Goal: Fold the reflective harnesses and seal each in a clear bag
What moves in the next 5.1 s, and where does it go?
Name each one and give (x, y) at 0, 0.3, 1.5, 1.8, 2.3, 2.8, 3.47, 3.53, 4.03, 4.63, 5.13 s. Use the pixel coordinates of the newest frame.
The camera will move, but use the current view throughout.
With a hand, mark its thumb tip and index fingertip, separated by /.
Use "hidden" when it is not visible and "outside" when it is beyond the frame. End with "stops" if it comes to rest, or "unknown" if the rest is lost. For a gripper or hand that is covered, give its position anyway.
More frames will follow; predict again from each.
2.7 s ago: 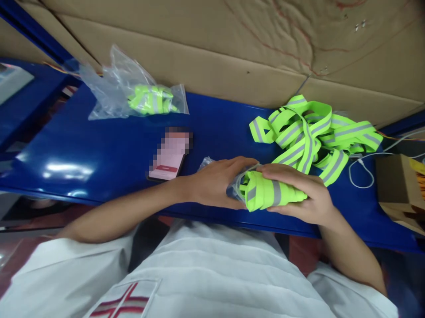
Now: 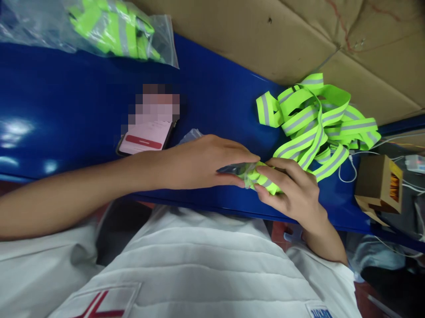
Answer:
folded neon reflective harness: (267, 179) (267, 180) (255, 178) (260, 182) (257, 185) (251, 186) (247, 196) (247, 195) (251, 169) (235, 185) (235, 194)
clear zip bag: (222, 163) (225, 168) (216, 182) (218, 186) (214, 193) (218, 193) (221, 203) (221, 201) (220, 182) (217, 189) (220, 196)
left hand: (247, 184)/(260, 166) (252, 178)/(261, 171) (251, 176)/(239, 173) (255, 177)/(261, 155) (253, 202)/(254, 182) (262, 197)/(266, 172) (268, 201)/(254, 198) (268, 200)/(257, 198) (263, 169)/(264, 163) (262, 187)/(254, 177) (264, 195)/(256, 185)
right hand: (256, 184)/(258, 172) (257, 184)/(257, 174) (246, 191)/(253, 160) (257, 198)/(261, 166) (255, 185)/(257, 169) (257, 169)/(260, 164) (263, 173)/(263, 177) (269, 171)/(263, 172) (281, 174)/(280, 158) (260, 206)/(263, 163) (265, 201)/(273, 160)

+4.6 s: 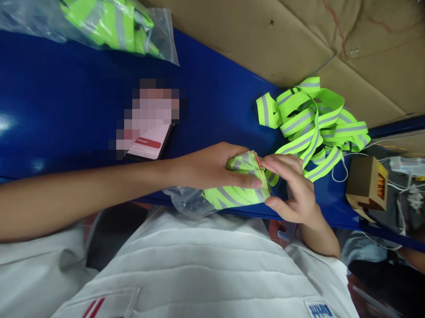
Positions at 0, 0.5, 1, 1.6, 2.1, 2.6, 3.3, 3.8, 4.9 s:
folded neon reflective harness: (238, 185) (237, 195) (235, 181) (234, 178) (233, 178) (235, 177) (236, 185) (241, 192) (239, 190)
clear zip bag: (219, 190) (222, 196) (227, 181) (230, 177) (229, 173) (232, 172) (234, 179) (237, 188) (235, 185)
left hand: (265, 187)/(256, 177) (266, 195)/(256, 185) (266, 164)/(261, 162) (257, 157)/(244, 159) (262, 151)/(256, 154) (259, 144)/(248, 147) (263, 158)/(252, 158) (260, 189)/(262, 154) (260, 156)/(252, 162)
right hand: (262, 206)/(266, 164) (267, 201)/(276, 162) (259, 186)/(271, 150) (265, 182)/(271, 177) (268, 171)/(275, 176) (273, 169)/(279, 174) (265, 173)/(269, 175) (263, 175)/(265, 174) (262, 172)/(263, 169)

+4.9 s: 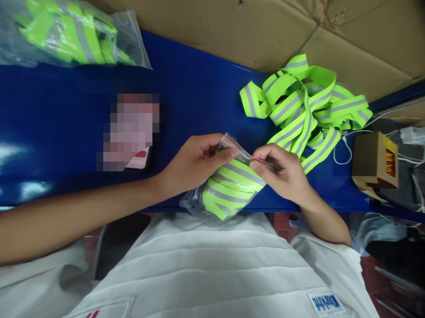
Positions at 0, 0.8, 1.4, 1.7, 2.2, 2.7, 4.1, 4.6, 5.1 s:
folded neon reflective harness: (229, 188) (232, 190) (234, 196) (235, 202) (236, 184) (235, 180) (116, 10) stops
clear zip bag: (224, 184) (227, 188) (230, 196) (230, 203) (231, 182) (230, 178) (121, 13) stops
neon reflective harness with black buckle: (282, 99) (282, 99) (282, 99) (282, 99) (282, 99) (282, 99) (281, 114) (242, 147) (237, 154)
loose neon reflective harness: (307, 124) (307, 124) (307, 124) (307, 124) (307, 124) (307, 124) (323, 110) (272, 160) (261, 180)
left hand: (244, 151)/(240, 157) (244, 155)/(243, 158) (236, 163)/(251, 164) (241, 172)/(246, 173) (232, 168)/(240, 118) (211, 153)/(200, 105) (192, 140)/(209, 97) (227, 167)/(226, 136) unknown
right hand: (252, 166)/(253, 163) (252, 165)/(253, 165) (248, 170)/(251, 166) (247, 175)/(244, 175) (256, 162)/(260, 163) (250, 158)/(254, 160) (306, 128)/(327, 104) (243, 211)/(237, 173) (244, 174)/(247, 139)

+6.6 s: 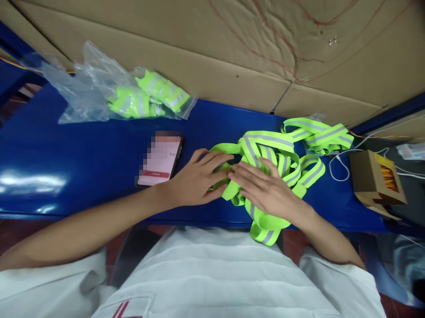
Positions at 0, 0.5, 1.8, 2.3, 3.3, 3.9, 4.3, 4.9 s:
neon reflective harness with black buckle: (242, 172) (239, 176) (239, 177) (237, 182) (246, 166) (245, 164) (236, 167) (233, 172)
loose neon reflective harness: (276, 181) (277, 184) (284, 187) (281, 186) (287, 199) (291, 196) (293, 184) (308, 175)
left hand: (225, 183)/(231, 173) (219, 184)/(229, 177) (221, 178)/(229, 169) (222, 182)/(227, 176) (215, 182)/(227, 170) (216, 181)/(223, 175) (217, 187)/(237, 171) (200, 177)/(227, 174)
right hand: (247, 187)/(233, 175) (243, 195)/(249, 196) (241, 188)/(243, 175) (255, 187)/(241, 180) (282, 162)/(281, 144) (300, 140)/(298, 131) (255, 204)/(250, 162) (288, 179)/(286, 161)

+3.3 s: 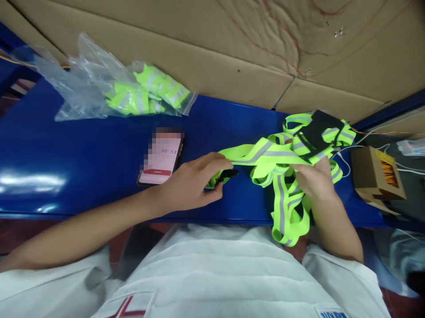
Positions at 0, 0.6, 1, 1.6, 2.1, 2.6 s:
neon reflective harness with black buckle: (249, 163) (248, 162) (238, 164) (235, 170) (241, 171) (240, 169)
loose neon reflective harness: (290, 196) (293, 193) (296, 181) (310, 173) (316, 172) (316, 172)
left hand: (218, 180)/(230, 167) (219, 178)/(225, 172) (220, 185)/(240, 169) (202, 175)/(230, 171) (211, 196)/(237, 164) (210, 180)/(220, 175)
right hand: (286, 159)/(284, 141) (304, 137)/(301, 128) (258, 201)/(253, 159) (290, 176)/(288, 159) (252, 211)/(248, 187) (247, 194)/(245, 179)

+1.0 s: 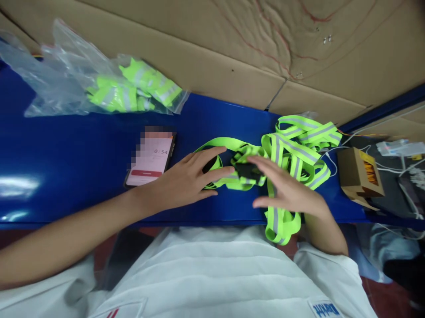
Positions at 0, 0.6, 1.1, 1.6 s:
loose neon reflective harness: (289, 181) (302, 173) (308, 173) (308, 173)
left hand: (214, 186)/(234, 170) (195, 176)/(224, 172) (204, 197)/(231, 164) (204, 181)/(214, 176)
right hand: (252, 202)/(247, 160) (282, 176)/(280, 159) (246, 212)/(242, 188) (241, 195)/(239, 180)

